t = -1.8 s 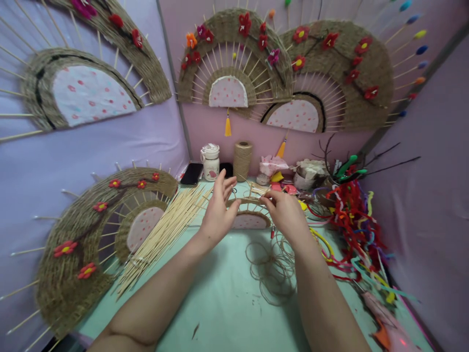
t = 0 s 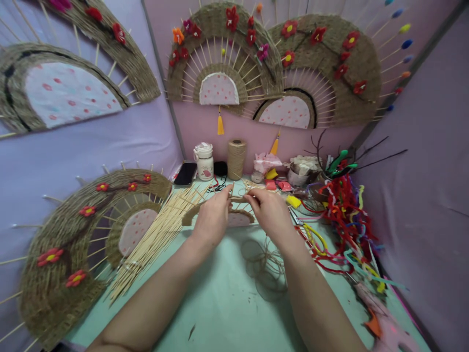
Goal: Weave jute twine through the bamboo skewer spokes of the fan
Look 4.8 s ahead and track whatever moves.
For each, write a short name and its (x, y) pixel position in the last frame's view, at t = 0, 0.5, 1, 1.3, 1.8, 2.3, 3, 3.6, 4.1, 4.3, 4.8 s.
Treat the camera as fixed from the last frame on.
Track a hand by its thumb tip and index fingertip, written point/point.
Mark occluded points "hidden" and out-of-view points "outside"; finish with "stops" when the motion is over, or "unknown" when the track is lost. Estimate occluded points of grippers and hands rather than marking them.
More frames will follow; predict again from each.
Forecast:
left hand: (227, 201)/(233, 186) (226, 204)/(231, 204) (226, 201)/(229, 207) (226, 201)/(229, 207) (227, 200)/(229, 206) (227, 199)/(230, 199) (225, 194)/(225, 184) (242, 199)/(247, 191) (241, 198)/(245, 196) (244, 197)/(244, 200) (245, 195)/(244, 202)
right hand: (247, 196)/(246, 200) (242, 200)/(241, 203) (266, 195)/(264, 198) (260, 184)/(257, 188) (266, 190)/(272, 192) (270, 198)/(269, 196) (259, 202)/(253, 203) (258, 202)/(254, 204) (275, 194)/(274, 185) (275, 195)/(275, 192) (279, 187)/(276, 189)

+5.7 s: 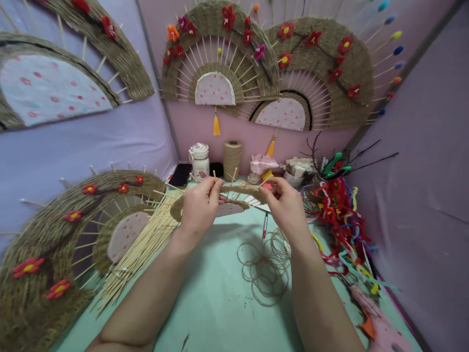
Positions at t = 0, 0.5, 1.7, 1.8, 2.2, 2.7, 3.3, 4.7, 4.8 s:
unfinished jute and skewer fan: (229, 198) (234, 192) (245, 192) (244, 193) (242, 196) (237, 197) (234, 193) stops
left hand: (221, 182)/(224, 187) (216, 180)/(221, 181) (235, 199)/(215, 183) unknown
right hand: (262, 188)/(262, 185) (267, 185)/(261, 183) (272, 185)/(265, 182) (266, 188)/(260, 184) (257, 194)/(251, 188) (253, 197)/(246, 191) (261, 207)/(265, 202) (321, 191)/(328, 193) (311, 195)/(317, 197)

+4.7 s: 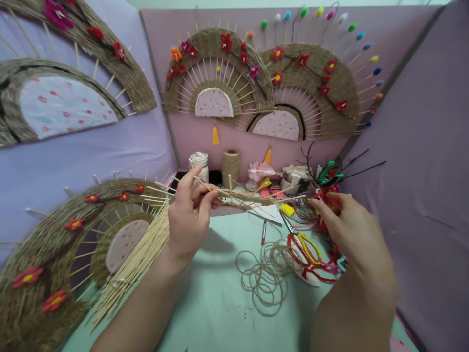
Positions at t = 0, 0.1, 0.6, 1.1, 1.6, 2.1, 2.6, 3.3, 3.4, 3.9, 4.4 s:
unfinished jute and skewer fan: (232, 199) (232, 199) (230, 202) (229, 205) (231, 201) (221, 197) (229, 201) (207, 193) (207, 193) (213, 191) (214, 194)
left hand: (214, 194)/(199, 166) (215, 194)/(201, 167) (217, 196)/(206, 170) (218, 197)/(208, 171) (218, 195)/(209, 171) (207, 188)/(199, 171) (217, 194)/(214, 179) (190, 179)/(184, 168) (189, 179)/(188, 170) (186, 177)/(189, 175) (190, 179)/(194, 176)
right hand: (315, 198)/(322, 200) (305, 201)/(312, 203) (239, 214)/(242, 219) (300, 207)/(301, 221) (304, 199)/(289, 186) (286, 215)/(289, 219) (308, 193)/(290, 174) (276, 194)/(276, 197) (277, 193)/(277, 195) (293, 190)/(284, 183) (317, 191)/(302, 176)

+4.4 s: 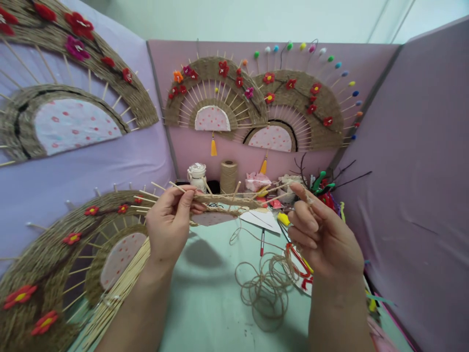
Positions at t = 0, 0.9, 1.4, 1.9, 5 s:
unfinished jute and skewer fan: (215, 205) (216, 203) (256, 214) (231, 222) (235, 229)
loose jute twine strand: (266, 287) (266, 290) (272, 291) (274, 295) (274, 295)
small woven jute slipper with red flower: hidden hidden hidden outside (111, 332)
left hand: (192, 192)/(195, 189) (194, 195)/(198, 191) (249, 212)/(254, 207) (254, 217)/(261, 214) (108, 339)/(119, 330)
right hand: (309, 202)/(295, 188) (253, 220)/(256, 234) (260, 223)/(268, 225) (266, 225)/(278, 217) (267, 220)/(270, 220)

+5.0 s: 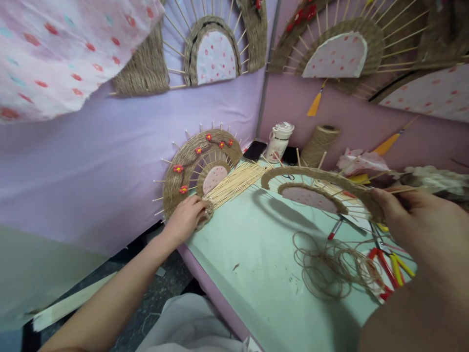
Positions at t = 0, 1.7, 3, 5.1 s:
small woven jute slipper with red flower: (205, 210) (225, 200) (247, 189) (254, 194)
left hand: (206, 211)/(209, 211) (216, 209)/(229, 204) (246, 190)/(249, 186) (249, 192)/(257, 188)
right hand: (372, 195)/(371, 199) (370, 194)/(371, 199) (368, 195)/(370, 204) (364, 195)/(381, 197)

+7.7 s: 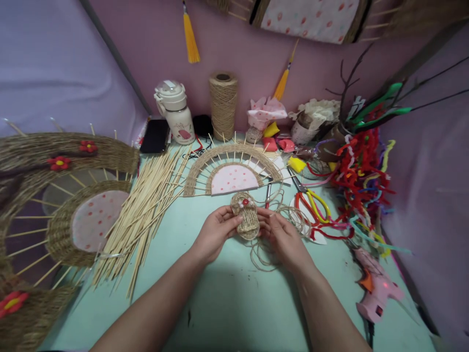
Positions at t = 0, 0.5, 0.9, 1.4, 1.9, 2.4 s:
small woven jute slipper with red flower: (245, 216) (240, 217) (236, 220) (231, 222) (224, 228) (228, 223)
left hand: (245, 217)/(243, 211) (245, 217)/(242, 204) (244, 217)/(240, 206) (217, 201)/(234, 190) (214, 196)/(230, 205) (216, 199)/(240, 194)
right hand: (267, 215)/(254, 213) (246, 230)/(249, 229) (243, 233)/(247, 233) (238, 238)/(239, 235) (244, 237)/(248, 233) (224, 255)/(227, 228)

